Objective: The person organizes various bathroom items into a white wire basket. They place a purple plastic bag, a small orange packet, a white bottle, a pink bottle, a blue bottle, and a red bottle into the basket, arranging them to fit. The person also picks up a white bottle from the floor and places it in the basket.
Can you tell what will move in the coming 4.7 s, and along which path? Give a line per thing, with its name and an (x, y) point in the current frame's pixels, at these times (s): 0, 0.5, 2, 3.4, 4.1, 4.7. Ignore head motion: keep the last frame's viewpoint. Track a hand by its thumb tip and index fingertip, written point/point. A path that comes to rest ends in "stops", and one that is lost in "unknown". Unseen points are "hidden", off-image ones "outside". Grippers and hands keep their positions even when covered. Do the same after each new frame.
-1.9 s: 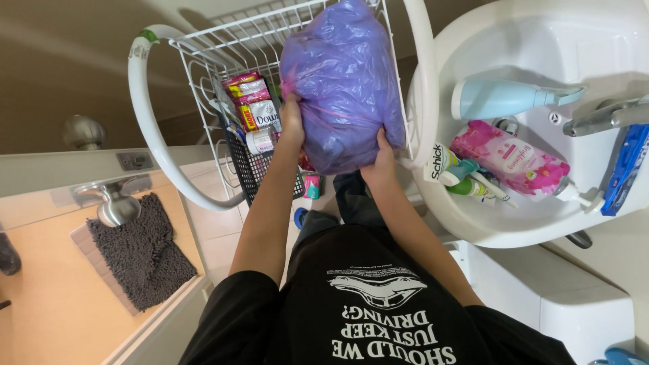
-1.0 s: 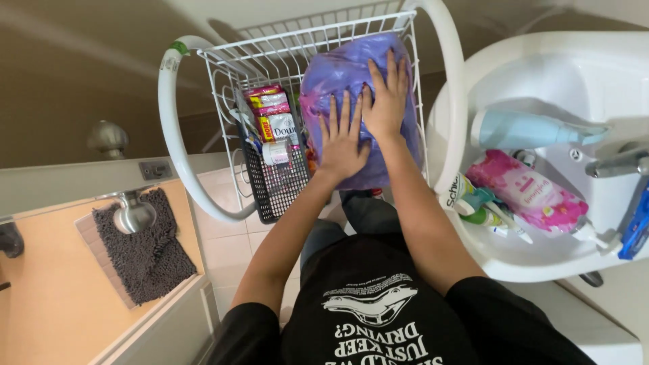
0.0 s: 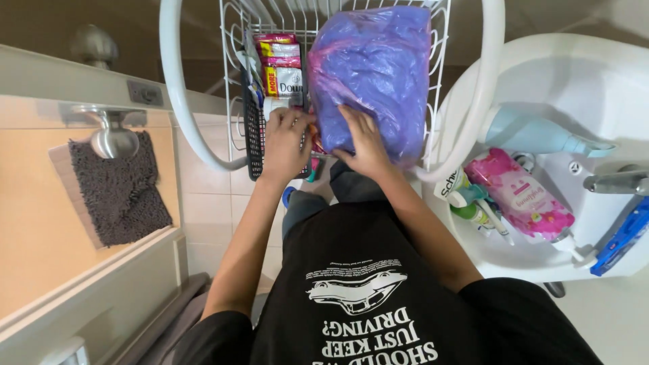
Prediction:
orange and pink Carefree packet: (315, 137) (332, 134) (290, 164) (269, 181) (261, 197) (282, 169)
small white bottle: (275, 105) (275, 105) (275, 105) (271, 110) (265, 134) (267, 133)
left hand: (311, 134)/(313, 113) (320, 128)/(319, 119) (288, 184)/(282, 179) (276, 200)/(269, 197) (268, 215)/(261, 211) (274, 180)/(266, 176)
right hand: (336, 153)/(340, 109) (367, 121)/(378, 96) (299, 126)/(304, 124) (275, 115)/(269, 84) (274, 146)/(252, 122) (294, 169)/(271, 143)

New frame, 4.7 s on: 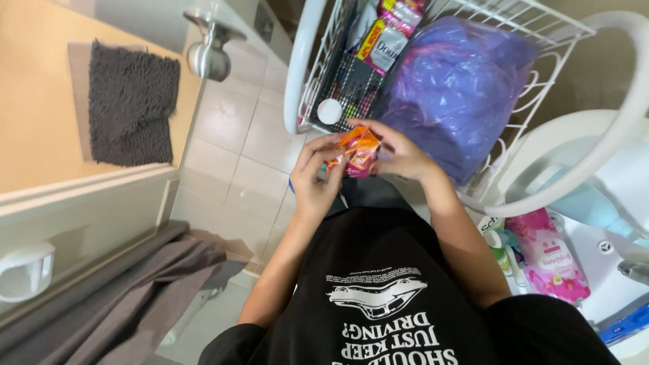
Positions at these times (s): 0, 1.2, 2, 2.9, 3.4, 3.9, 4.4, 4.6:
orange and pink Carefree packet: (357, 151) (472, 19) (464, 35) (476, 27) (460, 39) stops
left hand: (344, 159)/(339, 152) (442, 54)/(458, 21) (463, 52)/outside (460, 53)/(468, 2) (431, 91)/(436, 40) (335, 190)/(346, 187) (307, 203)/(311, 196) (315, 206)/(317, 205)
right hand: (367, 155)/(350, 121) (486, 27)/(492, 10) (480, 32)/(475, 31) (470, 63)/(512, 30) (396, 192)/(433, 174) (345, 210)/(356, 197) (332, 218)/(335, 210) (335, 217)/(336, 210)

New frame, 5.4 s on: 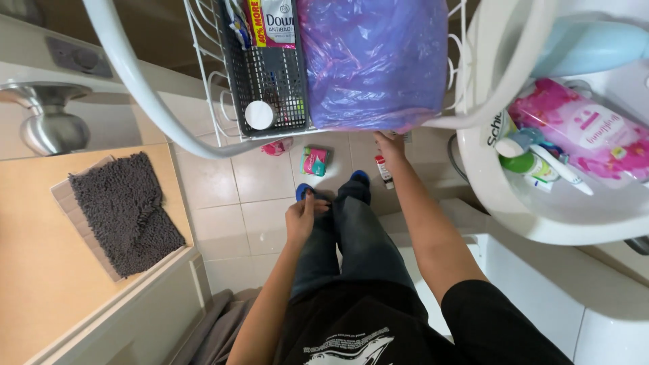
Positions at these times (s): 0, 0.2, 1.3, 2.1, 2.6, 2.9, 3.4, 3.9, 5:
small pale pink pump bottle: hidden hidden (343, 138) (344, 281) (391, 99) outside outside outside outside
left hand: (311, 192)/(323, 206) (311, 194)/(325, 205) (295, 213)/(307, 221) (343, 279)/(347, 218) (396, 130)/(366, 64) outside outside outside (504, 67)/(515, 11)
right hand: (372, 132)/(384, 128) (371, 131)/(374, 130) (335, 139)/(348, 130) (378, 322)/(368, 284) (447, 133)/(413, 57) outside outside (607, 20)/outside (625, 191)/(628, 189)

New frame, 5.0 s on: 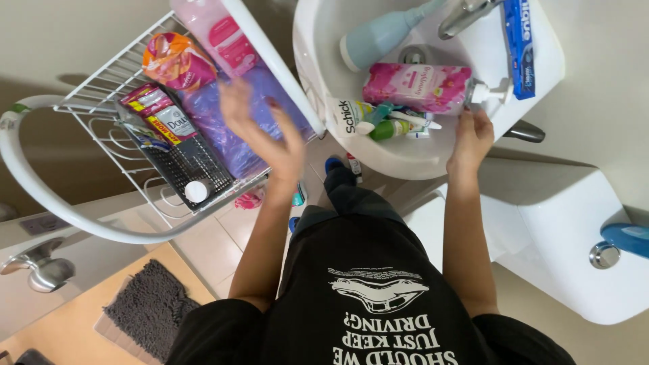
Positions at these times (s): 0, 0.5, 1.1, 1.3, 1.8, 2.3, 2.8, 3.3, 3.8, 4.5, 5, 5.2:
small pale pink pump bottle: (218, 32) (218, 32) (218, 32) (218, 32) (218, 32) (213, 31) (226, 27) (204, 64) (186, 77) (248, 155) (215, 109) (189, 78)
large pink floral pump bottle: (420, 88) (426, 89) (471, 115) (391, 173) (216, 190) (177, 244) (177, 241) (175, 237) (138, 154) (158, 52) (194, 30) (185, 25)
left hand: (277, 103)/(243, 85) (407, 146)/(426, 125) (416, 146)/(401, 82) (338, 150)/(310, 102) (261, 211)/(226, 177) (223, 240)/(186, 231) (229, 236)/(193, 223) (229, 227)/(189, 216) (193, 152)/(149, 147) (204, 64)/(160, 43) (229, 54)/(189, 25) (225, 53)/(186, 30)
right hand: (468, 112)/(475, 108) (452, 84)/(457, 85) (475, 121)/(518, 70) (420, 166)/(452, 92) (217, 114)/(194, 84) (211, 6)/outside (196, 3)/outside (186, 65)/(186, 32) (183, 65)/(170, 40) (231, 152)/(252, 133) (193, 108)/(220, 92) (166, 65)/(195, 50)

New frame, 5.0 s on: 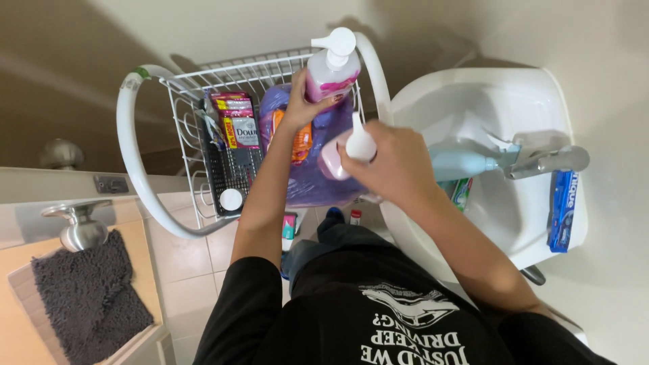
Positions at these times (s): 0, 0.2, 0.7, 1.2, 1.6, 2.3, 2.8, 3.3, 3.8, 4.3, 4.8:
small pale pink pump bottle: (342, 155) (331, 121) (336, 113) (332, 111) (330, 114) (330, 98) (334, 101) (335, 102) (334, 102) (333, 100) (338, 98)
large pink floral pump bottle: (333, 77) (326, 70) (318, 63) (317, 58) (315, 60) (312, 64) stops
left hand: (336, 100)/(315, 64) (332, 97)/(311, 66) (325, 93)/(310, 63) (323, 91)/(309, 57) (322, 93)/(309, 60) (313, 110)/(297, 69) (336, 115)/(305, 83) (334, 112)/(306, 85) (331, 115)/(305, 84) (333, 116)/(305, 84) (339, 112)/(305, 78)
right hand: (340, 153)/(365, 150) (334, 110)/(360, 109) (334, 102)/(338, 80) (352, 89)/(324, 97) (336, 104)/(345, 78) (318, 71)/(332, 62) (319, 76)/(337, 52) (323, 79)/(335, 45) (339, 87)/(322, 59) (350, 85)/(327, 56) (371, 68)/(389, 40)

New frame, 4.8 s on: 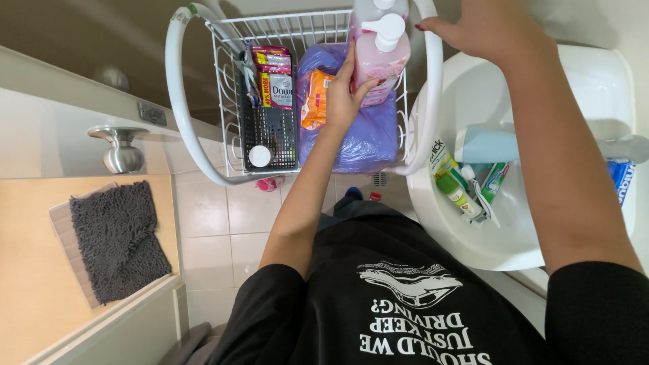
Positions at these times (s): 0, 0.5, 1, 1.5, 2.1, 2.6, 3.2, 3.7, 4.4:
orange and pink Carefree packet: (316, 98) (316, 98) (321, 100) (319, 80) (330, 50) (331, 41) (332, 46) (338, 53) (340, 61)
left hand: (379, 82)/(350, 41) (377, 97)/(335, 55) (337, 118)/(302, 91) (326, 67)/(305, 67) (326, 52)/(302, 43) (325, 73)/(313, 59) (333, 78)/(315, 59) (325, 75)/(296, 49) (323, 60)/(307, 48)
right hand: (424, 32)/(447, 4) (413, 73)/(416, 44) (398, 122)/(397, 103) (354, 151)/(348, 141) (358, 165)/(352, 158) (362, 165)/(355, 157) (361, 164)/(355, 158) (365, 180)/(360, 169) (375, 196)/(372, 187)

